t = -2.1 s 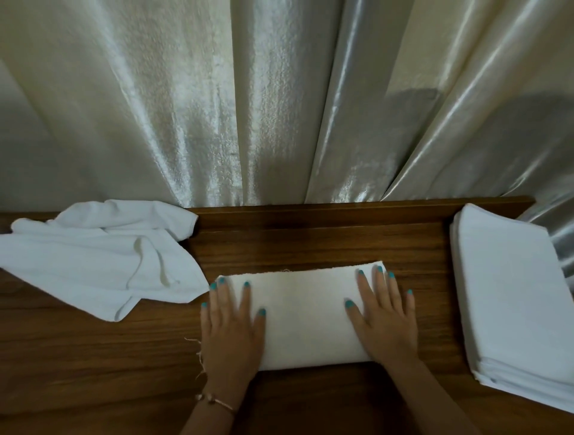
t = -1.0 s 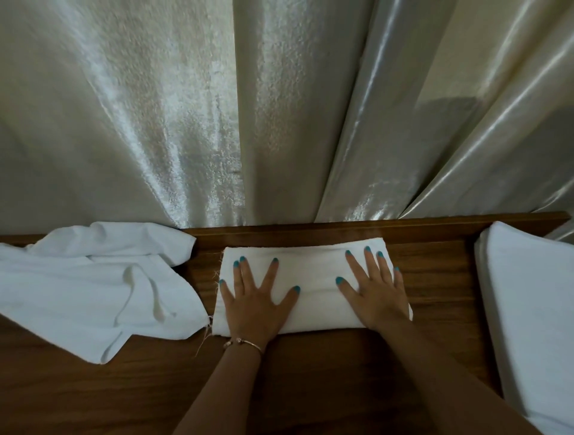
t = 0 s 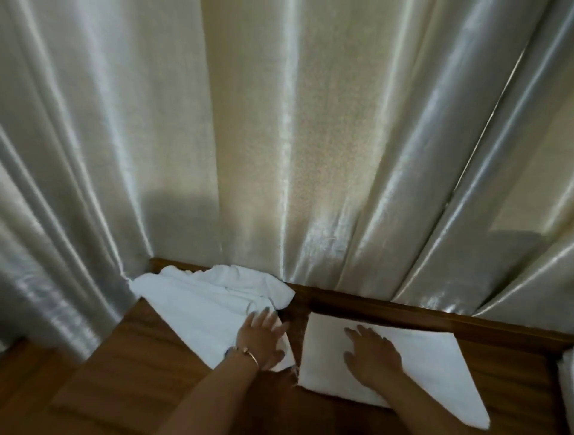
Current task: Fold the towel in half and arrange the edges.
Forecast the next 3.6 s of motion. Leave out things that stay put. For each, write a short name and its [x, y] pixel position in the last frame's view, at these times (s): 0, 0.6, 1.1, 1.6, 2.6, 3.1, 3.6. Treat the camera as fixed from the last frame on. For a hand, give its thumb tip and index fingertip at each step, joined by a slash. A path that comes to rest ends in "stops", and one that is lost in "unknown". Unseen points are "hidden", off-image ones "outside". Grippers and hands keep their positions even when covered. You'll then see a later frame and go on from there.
white towel with small label: [213, 316] [204, 317] [195, 313] [164, 280] [308, 372] [370, 404] outside
left hand: [287, 343]/[289, 314] [165, 314]/[183, 307] [181, 306]/[177, 314] [144, 209]/[151, 214] [142, 335]/[128, 354] [173, 255]/[145, 290] [155, 303]/[109, 321]
right hand: [345, 347]/[345, 323] [212, 295]/[217, 275] [207, 309]/[209, 312] [152, 196]/[149, 202] outside outside outside

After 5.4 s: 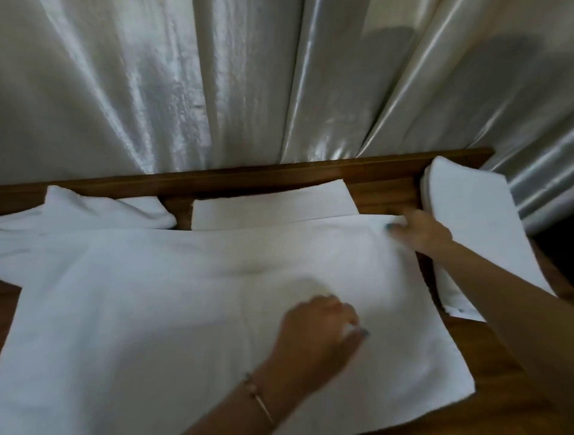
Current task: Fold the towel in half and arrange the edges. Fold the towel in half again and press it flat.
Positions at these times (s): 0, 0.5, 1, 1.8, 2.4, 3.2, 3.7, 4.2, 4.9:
white towel with small label: hidden hidden hidden [81, 387] [73, 373] [83, 361] [90, 365] [77, 353] [27, 165]

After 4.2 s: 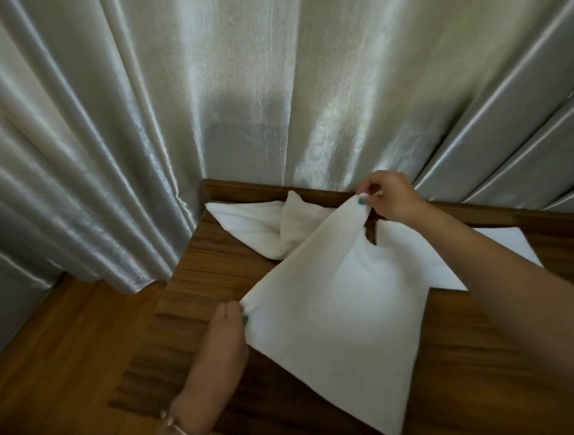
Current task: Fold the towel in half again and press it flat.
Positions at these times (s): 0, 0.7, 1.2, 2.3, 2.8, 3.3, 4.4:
white towel with small label: [341, 309] [494, 195] outside [487, 222] [483, 208] [436, 401] [414, 374]
left hand: [243, 321]/[249, 306] [328, 107]/[331, 107] outside [352, 88]/[369, 80] [359, 114]/[356, 115] outside [318, 324]/[319, 322]
right hand: [363, 198]/[363, 197] outside outside outside outside outside [529, 346]/[521, 345]

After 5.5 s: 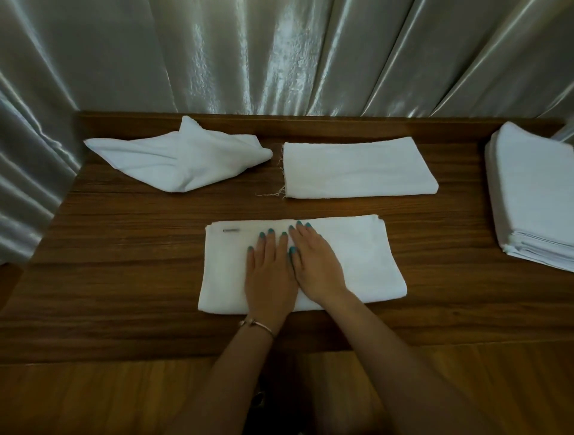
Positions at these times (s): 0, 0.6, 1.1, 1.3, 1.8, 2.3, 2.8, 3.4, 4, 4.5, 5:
white towel with small label: [300, 264] [300, 264] [304, 264] [305, 262] [309, 258] [359, 147] [353, 169] [356, 165] [350, 162] [350, 161] [361, 161]
left hand: [293, 255]/[282, 233] [261, 258]/[238, 228] [264, 260]/[215, 238] [268, 258]/[211, 248] [261, 241]/[254, 242] [297, 117]/[291, 123] [302, 144]/[285, 151] [350, 160]/[324, 138] [336, 160]/[313, 138] [339, 158]/[315, 136] [311, 150]/[304, 140]
right hand: [292, 245]/[292, 224] [355, 249]/[365, 224] [351, 252]/[386, 238] [349, 250]/[388, 243] [371, 229]/[379, 232] [431, 118]/[436, 122] [415, 151]/[426, 153] [396, 157]/[399, 141] [385, 152]/[390, 136] [383, 153]/[389, 134] [385, 146]/[390, 130]

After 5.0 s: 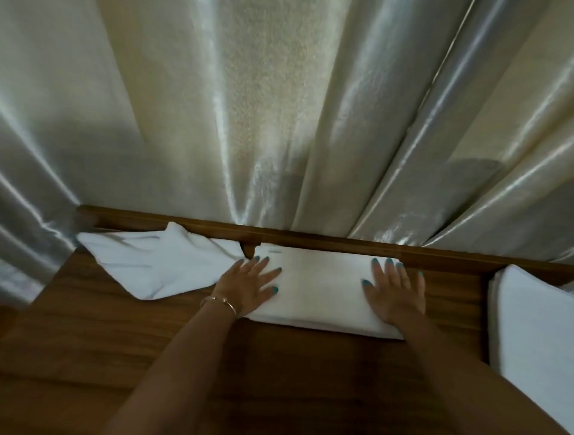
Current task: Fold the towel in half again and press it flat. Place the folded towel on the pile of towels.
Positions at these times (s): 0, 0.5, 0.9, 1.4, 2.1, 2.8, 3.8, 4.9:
plain white towel: [161, 260] [167, 264] [139, 276] [108, 270] [112, 340] [170, 331] [282, 354] [311, 329]
left hand: [277, 287]/[281, 261] [158, 264]/[158, 246] [148, 330]/[155, 328] [148, 313]/[168, 275] [144, 227]/[139, 236] [151, 268]/[161, 269] [148, 291]/[163, 295] [122, 234]/[96, 255]
right hand: [367, 278]/[377, 257] [234, 278]/[243, 255] [171, 296]/[162, 273] [161, 283]/[146, 286] [109, 272]/[132, 185] [240, 132]/[218, 140] unknown

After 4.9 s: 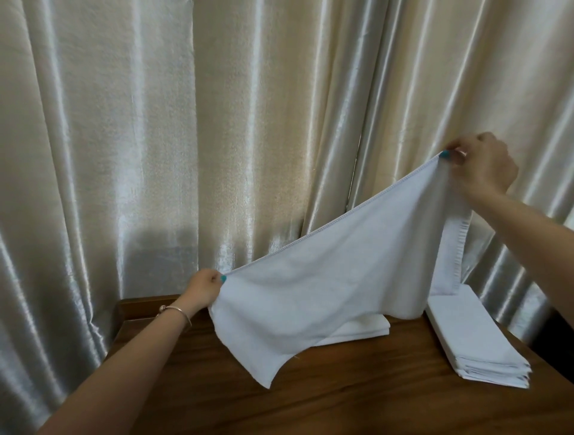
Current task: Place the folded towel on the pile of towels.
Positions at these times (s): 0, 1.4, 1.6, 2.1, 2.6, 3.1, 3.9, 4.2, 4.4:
plain white towel: [345, 274] [313, 327] [307, 324] [308, 315] [311, 316] [311, 316] [302, 307] [271, 292] [256, 281]
left hand: [219, 279]/[216, 288] [231, 246]/[234, 243] [280, 257]/[281, 254] [295, 261]/[300, 248] [306, 254]/[311, 245] [311, 251]/[310, 241] [278, 227]/[286, 224] [227, 193]/[237, 187] [200, 188]/[208, 182]
right hand: [456, 150]/[449, 149] [380, 242]/[379, 238] [337, 248]/[331, 243] [311, 256]/[312, 254] [301, 251]/[305, 248] [300, 250]/[305, 247] [291, 270]/[302, 261] [312, 305]/[318, 297] [320, 289]/[334, 284]

